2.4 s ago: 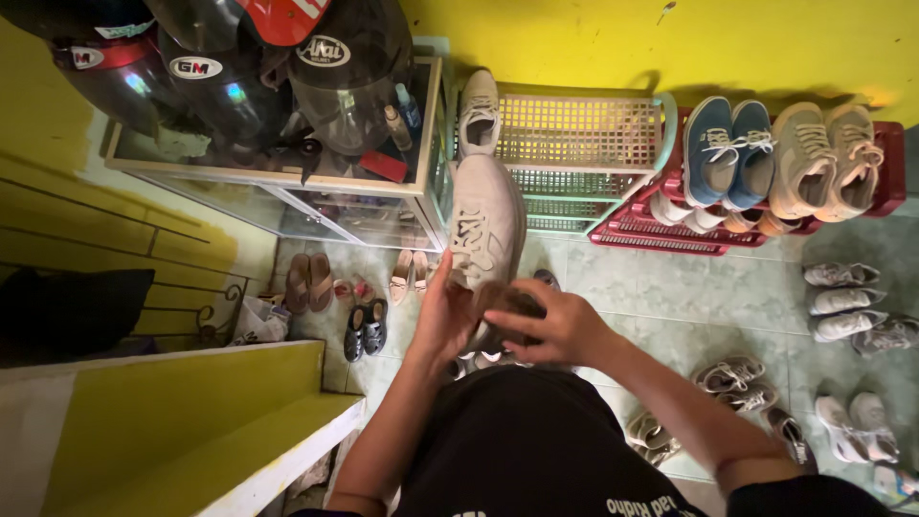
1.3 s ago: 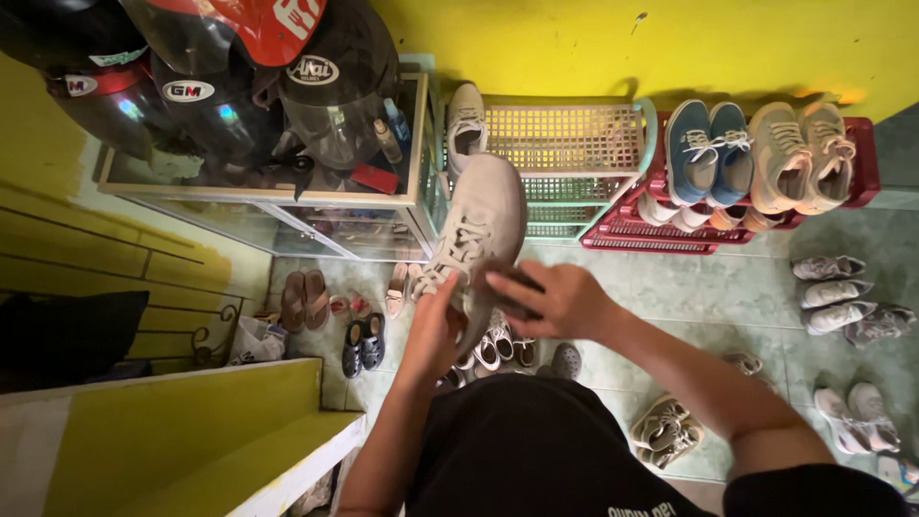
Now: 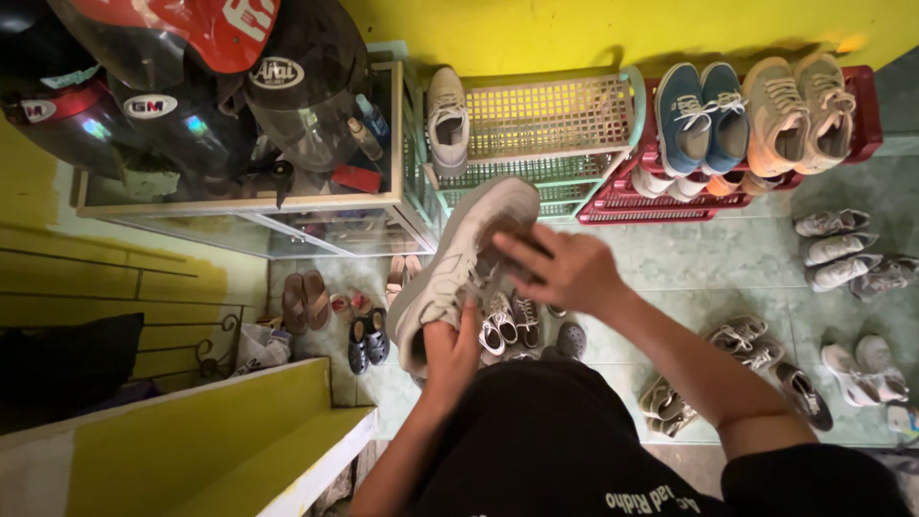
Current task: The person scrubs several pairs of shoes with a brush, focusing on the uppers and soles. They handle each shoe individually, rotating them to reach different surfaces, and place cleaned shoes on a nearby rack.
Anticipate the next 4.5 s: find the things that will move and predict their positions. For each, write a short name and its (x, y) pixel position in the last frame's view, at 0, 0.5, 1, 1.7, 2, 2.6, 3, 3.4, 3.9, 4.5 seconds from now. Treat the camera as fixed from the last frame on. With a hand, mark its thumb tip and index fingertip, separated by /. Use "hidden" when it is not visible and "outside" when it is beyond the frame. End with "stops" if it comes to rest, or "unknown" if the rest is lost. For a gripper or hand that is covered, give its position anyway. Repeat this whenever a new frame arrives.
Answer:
light grey sneaker: (459, 267) (464, 275) (470, 268) (464, 273) (469, 270) (481, 265) (495, 256) (493, 257) (488, 263) (516, 251)
wooden shoe brush: (517, 250) (505, 269) (501, 296) (510, 276) (534, 249) (538, 238) (505, 317) (510, 312) (555, 268) (560, 270)
left hand: (472, 299)/(477, 283) (477, 303)/(483, 294) (460, 299)/(474, 306) (461, 298)/(471, 294) (459, 291)/(474, 293) (452, 290)/(480, 289) (438, 269)/(469, 259) (440, 264)/(471, 252) (439, 262)/(468, 254) (471, 278)/(467, 306)
right hand: (512, 272)/(498, 238) (502, 292)/(489, 262) (498, 327)/(487, 279) (508, 301)/(495, 260) (526, 275)/(529, 221) (523, 261)/(534, 206) (503, 335)/(490, 304) (503, 325)/(496, 288) (559, 258)/(537, 248) (548, 263)/(529, 249)

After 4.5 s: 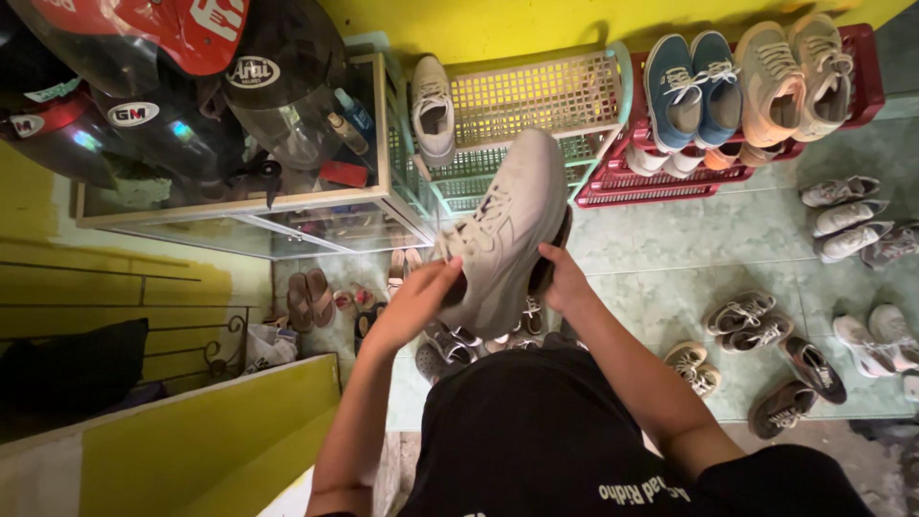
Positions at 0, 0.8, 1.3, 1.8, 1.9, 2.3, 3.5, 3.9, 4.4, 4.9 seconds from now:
light grey sneaker: (507, 234) (513, 223) (514, 227) (506, 221) (498, 223) (455, 228) (474, 228) (482, 240) (473, 237) (467, 248)
wooden shoe brush: (553, 251) (554, 260) (553, 261) (540, 259) (536, 261) (548, 260) (545, 224) (511, 273) (483, 337) (514, 266)
left hand: (461, 261)/(459, 290) (432, 263)/(438, 255) (448, 264)/(448, 259) (444, 271)/(443, 275) (436, 266)/(442, 276) (393, 265)/(419, 277) (416, 267)/(433, 289) (412, 268)/(427, 296) (392, 262)/(411, 299) (398, 281)/(421, 312)
right hand: (541, 245)/(523, 232) (563, 229)/(527, 215) (563, 231)/(527, 217) (553, 225)/(518, 213) (545, 229)/(511, 220) (554, 250)/(552, 226) (533, 250)/(533, 210) (508, 288)/(495, 257) (486, 360)/(465, 337) (512, 281)/(508, 242)

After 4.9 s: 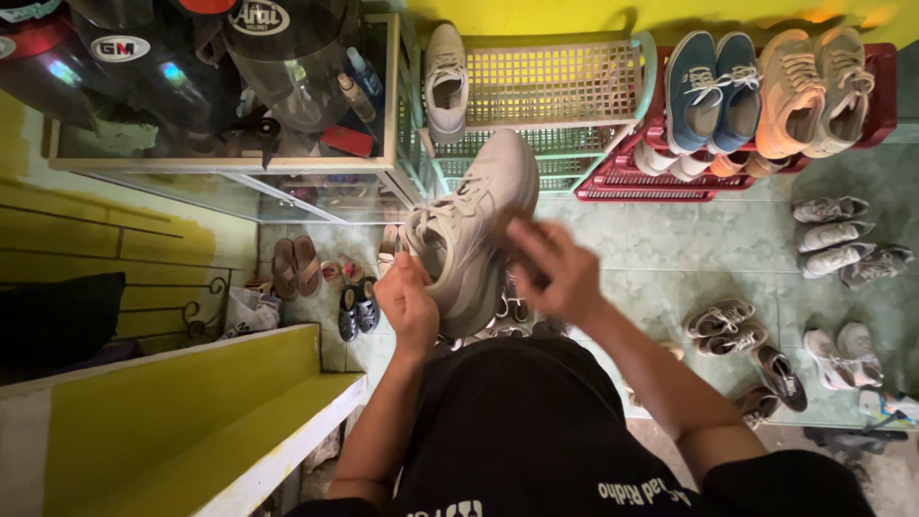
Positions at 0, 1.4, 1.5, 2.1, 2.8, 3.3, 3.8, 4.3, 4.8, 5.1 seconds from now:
light grey sneaker: (474, 227) (491, 224) (492, 228) (494, 235) (501, 241) (487, 224) (491, 225) (482, 214) (473, 202) (482, 205)
wooden shoe brush: (521, 248) (541, 262) (563, 220) (567, 194) (593, 153) (514, 268) (545, 223) (509, 261) (514, 263) (514, 227)
left hand: (400, 256)/(421, 290) (468, 306)/(450, 322) (472, 321)/(453, 329) (495, 338)/(465, 338) (455, 297)/(442, 320) (398, 245)/(421, 284) (403, 242)/(420, 281) (410, 244)/(427, 277) (452, 263)/(454, 288) (463, 268)/(460, 292)
right hand: (517, 264)/(518, 223) (531, 283)/(525, 241) (551, 244)/(551, 189) (553, 215)/(555, 162) (572, 179)/(585, 121) (496, 288)/(500, 242) (527, 250)/(530, 200) (498, 277)/(495, 236) (504, 284)/(519, 228) (503, 246)/(520, 191)

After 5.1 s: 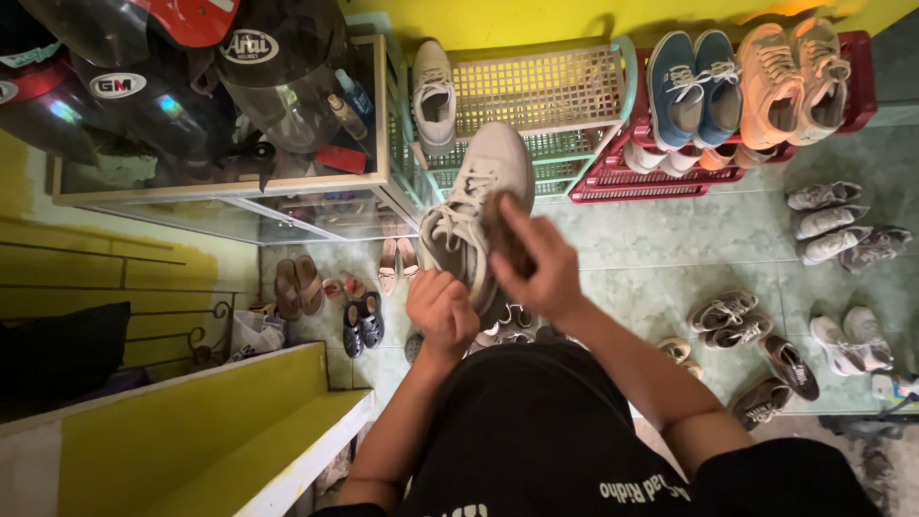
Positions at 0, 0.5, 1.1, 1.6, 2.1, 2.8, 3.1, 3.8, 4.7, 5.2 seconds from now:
light grey sneaker: (474, 215) (479, 232) (471, 243) (520, 246) (593, 268) (572, 262) (565, 265) (549, 240) (547, 250) (533, 253)
wooden shoe brush: (507, 236) (531, 219) (548, 211) (565, 256) (621, 304) (631, 272) (623, 271) (620, 271) (597, 253) (571, 274)
left hand: (459, 278)/(458, 302) (425, 275)/(442, 297) (436, 312)/(422, 327) (500, 321)/(482, 337) (568, 340)/(540, 341) (528, 292)/(513, 293) (508, 256)/(538, 270) (516, 264)/(531, 256) (517, 283)/(531, 280) (505, 282)/(525, 280)
right hand: (498, 254)/(510, 200) (517, 247)/(524, 195) (533, 237)/(541, 181) (560, 267)/(563, 230) (653, 270)/(607, 247) (608, 269)/(615, 251) (598, 274)/(612, 254) (611, 290)/(634, 253) (584, 270)/(593, 236) (565, 294)/(569, 252)

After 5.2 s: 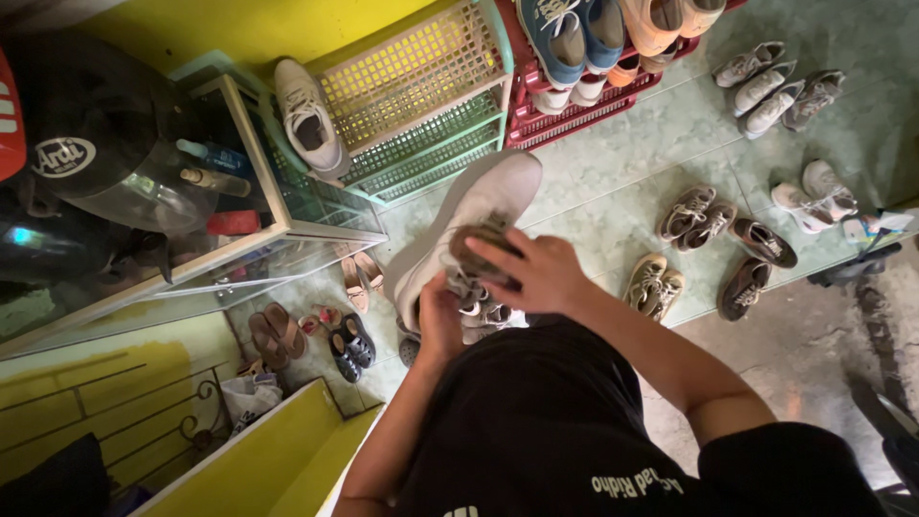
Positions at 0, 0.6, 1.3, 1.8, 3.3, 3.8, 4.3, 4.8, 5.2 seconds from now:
light grey sneaker: (457, 237) (446, 249) (444, 253) (440, 253) (414, 260) (426, 245) (417, 234) (433, 252) (461, 268)
wooden shoe brush: (487, 256) (495, 263) (513, 231) (535, 213) (449, 233) (439, 300) (446, 295) (504, 207) (517, 211)
left hand: (438, 276)/(459, 266) (492, 306)/(497, 284) (506, 310)/(490, 287) (477, 283)/(473, 265) (393, 212)/(403, 239) (394, 201)/(401, 232) (367, 203)/(378, 238) (406, 250)/(401, 277) (445, 286)/(427, 291)
right hand: (491, 276)/(474, 236) (493, 290)/(468, 252) (507, 257)/(492, 214) (527, 237)/(520, 190) (476, 250)/(435, 258) (458, 306)/(416, 322) (450, 319)/(448, 267) (523, 198)/(504, 175) (514, 255)/(492, 205)

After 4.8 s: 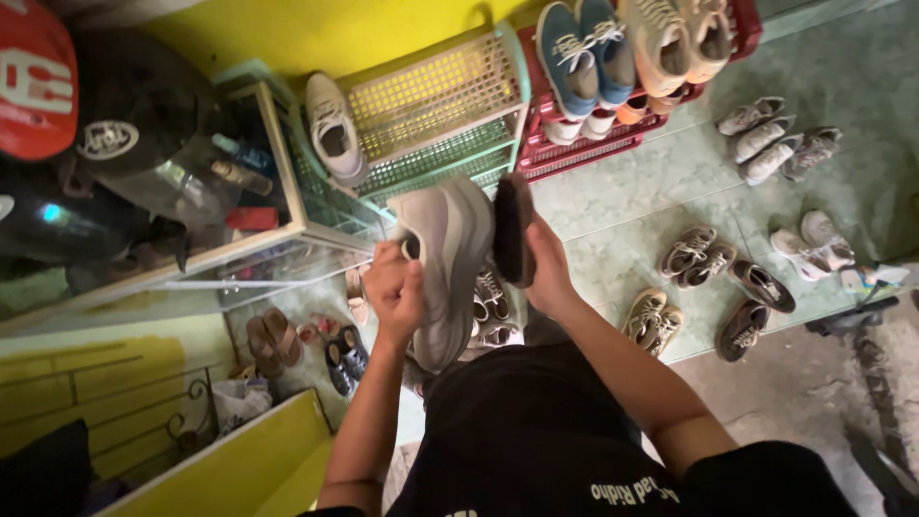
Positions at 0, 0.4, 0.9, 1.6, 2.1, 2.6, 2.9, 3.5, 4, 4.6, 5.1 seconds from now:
light grey sneaker: (445, 266) (468, 284) (461, 268) (427, 286) (410, 247) (400, 254) (400, 278) (405, 281) (399, 272) (404, 271) (416, 276)
wooden shoe brush: (513, 230) (523, 235) (511, 259) (457, 291) (434, 313) (441, 259) (441, 258) (434, 273) (415, 312) (414, 317) (447, 243)
left hand: (420, 262)/(412, 288) (454, 299)/(436, 304) (432, 277)/(427, 260) (383, 252)/(400, 286) (391, 269)/(382, 284) (392, 275)/(382, 292) (370, 284)/(377, 294) (383, 261)/(384, 288) (375, 246)/(400, 264) (365, 249)/(397, 255) (397, 260)/(400, 257)
right hand: (532, 222)/(514, 200) (519, 276)/(500, 229) (479, 307)/(522, 231) (460, 314)/(444, 263) (445, 336)/(414, 299) (441, 285)/(437, 219) (440, 288)/(429, 230) (460, 274)/(415, 269) (439, 318)/(399, 309) (437, 329)/(394, 316) (454, 270)/(437, 217)

